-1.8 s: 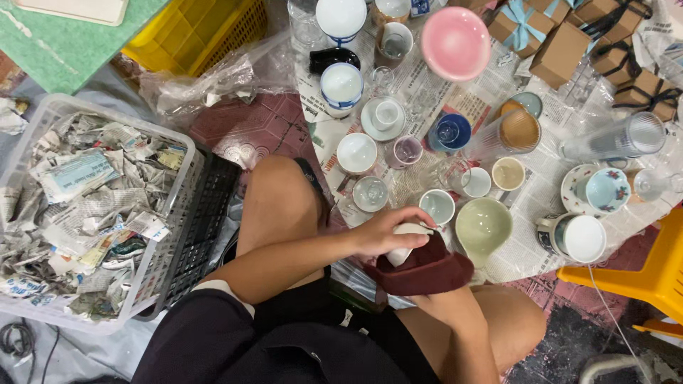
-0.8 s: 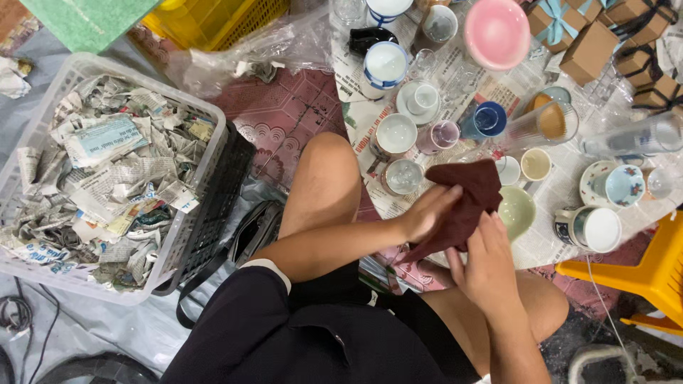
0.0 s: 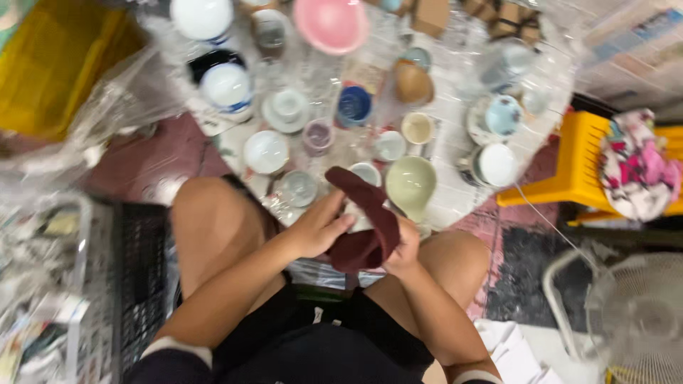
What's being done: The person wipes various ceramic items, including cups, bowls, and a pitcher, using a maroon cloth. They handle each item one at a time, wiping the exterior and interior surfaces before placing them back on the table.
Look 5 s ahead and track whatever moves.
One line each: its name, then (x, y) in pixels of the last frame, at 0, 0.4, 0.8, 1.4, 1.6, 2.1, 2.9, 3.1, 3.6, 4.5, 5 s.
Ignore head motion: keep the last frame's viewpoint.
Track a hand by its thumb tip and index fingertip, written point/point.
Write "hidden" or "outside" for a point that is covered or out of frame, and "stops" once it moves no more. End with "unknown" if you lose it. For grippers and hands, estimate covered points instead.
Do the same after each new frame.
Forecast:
small white ceramic bowl: (356, 219) (354, 232) (350, 219) (358, 216) (365, 213) (348, 225) (365, 206) (359, 213) hidden hidden hidden
maroon cloth: (365, 224) (373, 228) (371, 221) (370, 219) (376, 219) (354, 239) (370, 224) (374, 209) (360, 226) (348, 193) (358, 210)
left hand: (355, 217)/(358, 193) (352, 226)/(347, 232) (351, 228)/(358, 225) (356, 230)/(368, 187) (366, 230)/(370, 187) (349, 247)/(359, 234) (369, 236)/(380, 188) (364, 241)/(377, 204) (368, 247)/(377, 226) (346, 200)/(354, 185) (368, 235)/(362, 203)
right hand: (369, 236)/(372, 220) (360, 250)/(363, 231) (358, 240)/(361, 226) (369, 228)/(366, 226) (377, 225)/(370, 223) (355, 252)/(354, 237) (388, 246)/(375, 220) (380, 268)/(374, 212) (366, 258)/(377, 209) (346, 237)/(355, 222) (380, 236)/(378, 225)

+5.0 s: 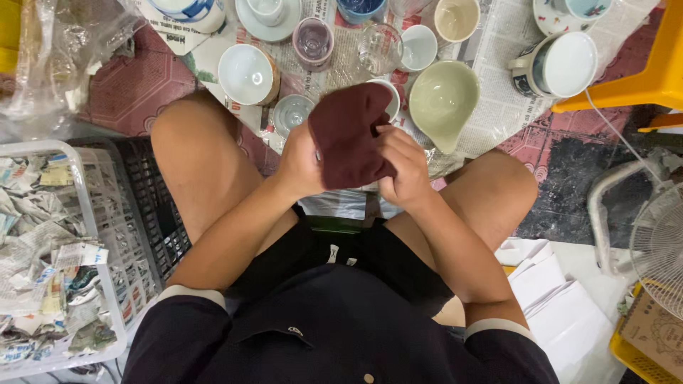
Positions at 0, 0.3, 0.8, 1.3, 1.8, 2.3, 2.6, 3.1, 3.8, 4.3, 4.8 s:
maroon cloth: (350, 135) (356, 133) (363, 114) (359, 130) (357, 133) (363, 128) (356, 137) (346, 130) (369, 157) (381, 149) (344, 146)
left hand: (362, 169)/(353, 127) (372, 158)/(369, 124) (338, 121)/(350, 106) (362, 156)/(364, 127) (361, 150)/(366, 103) (357, 163)/(355, 116) (356, 163)/(357, 120) (356, 139)/(374, 106) (366, 167)/(385, 130) (369, 178)/(374, 138) (359, 130)/(383, 110)
right hand: (380, 167)/(376, 154) (382, 165)/(382, 156) (367, 170)/(374, 157) (375, 166)/(381, 158) (376, 160)/(376, 138) (384, 157)/(380, 140) (374, 165)/(377, 158) (341, 175)/(376, 135) (363, 190)/(383, 145) (395, 181)/(402, 104) (350, 183)/(350, 156)

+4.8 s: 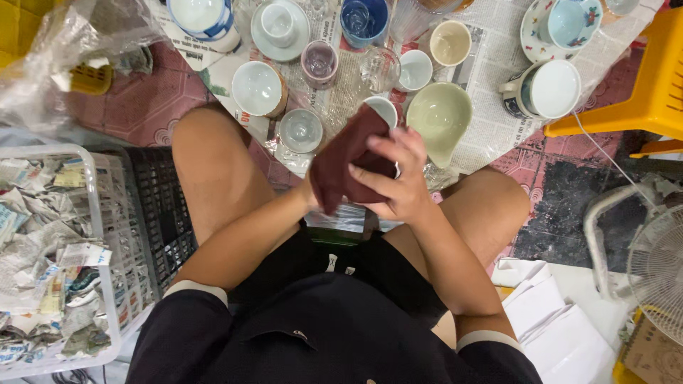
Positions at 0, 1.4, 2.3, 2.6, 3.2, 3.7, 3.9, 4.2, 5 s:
small white ceramic bowl: hidden (385, 214) (363, 206) (355, 204) hidden hidden hidden hidden hidden
maroon cloth: (352, 162) (394, 186) (371, 171) (348, 172) (363, 174) (373, 174) (378, 164) (419, 150) (377, 170)
left hand: (367, 149)/(390, 132) (381, 206)/(379, 194) (361, 175)/(380, 170) (372, 220)/(382, 189) (317, 142)/(372, 148) (360, 219)/(397, 181) (374, 238)/(370, 207) (373, 165)/(381, 143) (362, 185)/(374, 167)
right hand: (355, 198)/(357, 172) (410, 161)/(393, 152) (366, 206)/(391, 145) (372, 170)/(360, 137) (348, 212)/(371, 160) (367, 208)/(384, 159) (385, 194)/(387, 140) (420, 194)/(433, 129) (373, 206)/(388, 167)

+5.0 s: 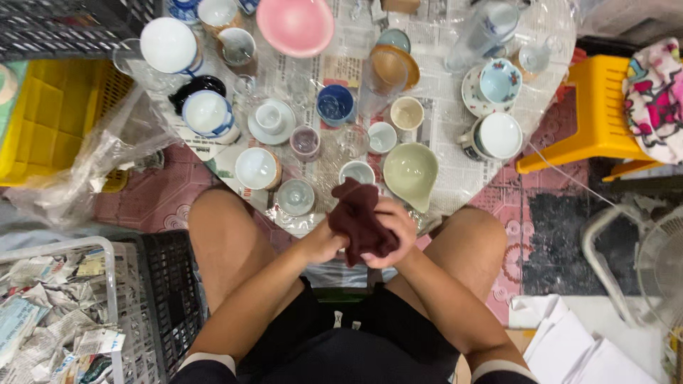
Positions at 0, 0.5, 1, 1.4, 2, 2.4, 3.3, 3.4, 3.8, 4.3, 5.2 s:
small white ceramic bowl: hidden hidden hidden hidden hidden hidden hidden hidden hidden (338, 211) (354, 229)
maroon cloth: (360, 221) (351, 227) (356, 228) (356, 239) (360, 206) (352, 221) (353, 208) (356, 210) (369, 217) (362, 222) (369, 218)
left hand: (354, 237)/(363, 220) (347, 231)/(352, 225) (344, 209)/(368, 213) (349, 231)/(366, 240) (358, 218)/(370, 195) (346, 208)/(365, 198) (368, 242)/(364, 183) (370, 241)/(363, 188) (359, 244)/(359, 205) (357, 236)/(344, 186) (355, 237)/(351, 190)
right hand: (362, 253)/(368, 217) (350, 259)/(358, 226) (349, 266)/(362, 224) (364, 270)/(370, 228) (366, 229)/(380, 192) (351, 256)/(367, 204) (380, 227)/(380, 189) (382, 227)/(385, 185) (380, 236)/(376, 179) (359, 244)/(382, 191) (378, 225)/(367, 191)

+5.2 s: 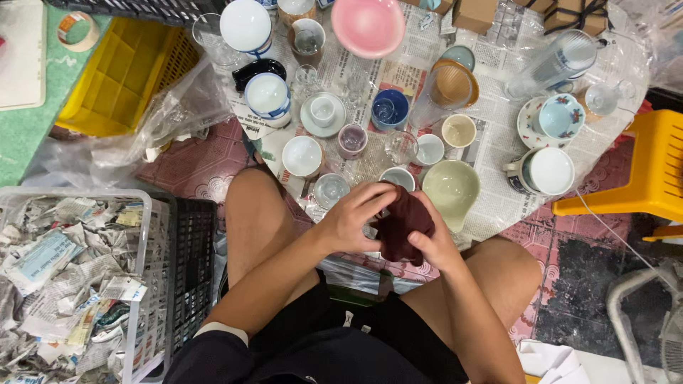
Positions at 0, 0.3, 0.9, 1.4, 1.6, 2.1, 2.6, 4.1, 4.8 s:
small white ceramic bowl: (387, 233) (389, 238) (394, 241) (400, 226) (401, 230) (394, 230) (405, 230) hidden hidden
maroon cloth: (403, 225) (414, 223) (417, 218) (415, 233) (415, 233) (408, 243) (430, 232) (394, 238) (411, 232)
left hand: (388, 241)/(395, 194) (394, 250)/(401, 202) (390, 260)/(398, 190) (369, 234)/(402, 211) (375, 229)/(402, 214) (386, 245)/(407, 215) (399, 262)/(404, 210) (390, 256)/(404, 215) (390, 249)/(407, 217)
right hand: (413, 233)/(405, 198) (430, 199)/(405, 199) (434, 212)/(434, 202) (406, 267)/(417, 204) (386, 265)/(413, 206) (393, 241)/(411, 228) (419, 221)/(410, 191) (378, 258)/(387, 237) (416, 235)/(419, 192)

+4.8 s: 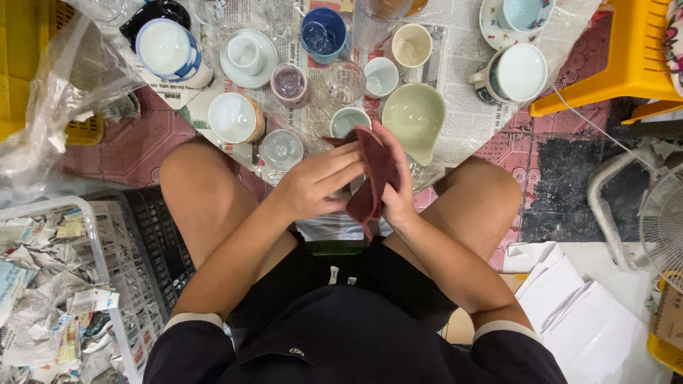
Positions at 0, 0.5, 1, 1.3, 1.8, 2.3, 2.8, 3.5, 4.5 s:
small white ceramic bowl: hidden hidden (361, 180) (347, 194) (362, 187) (351, 172) (345, 179) (351, 163) (332, 170)
maroon cloth: (372, 179) (371, 179) (369, 199) (360, 202) (380, 164) (366, 196) (364, 198) (365, 183) (313, 201)
left hand: (354, 202)/(363, 165) (357, 201)/(351, 152) (355, 196)/(364, 165) (339, 188)/(355, 165) (362, 205)/(355, 140) (351, 209)/(354, 149) (341, 199)/(363, 174) (344, 192)/(362, 135) (323, 186)/(352, 151)
right hand: (376, 183)/(375, 132) (365, 212)/(378, 146) (356, 224)/(375, 163) (344, 223)/(364, 180) (385, 159)/(376, 144) (352, 219)/(351, 166) (362, 213)/(356, 186) (391, 181)/(375, 160) (338, 226)/(347, 198)

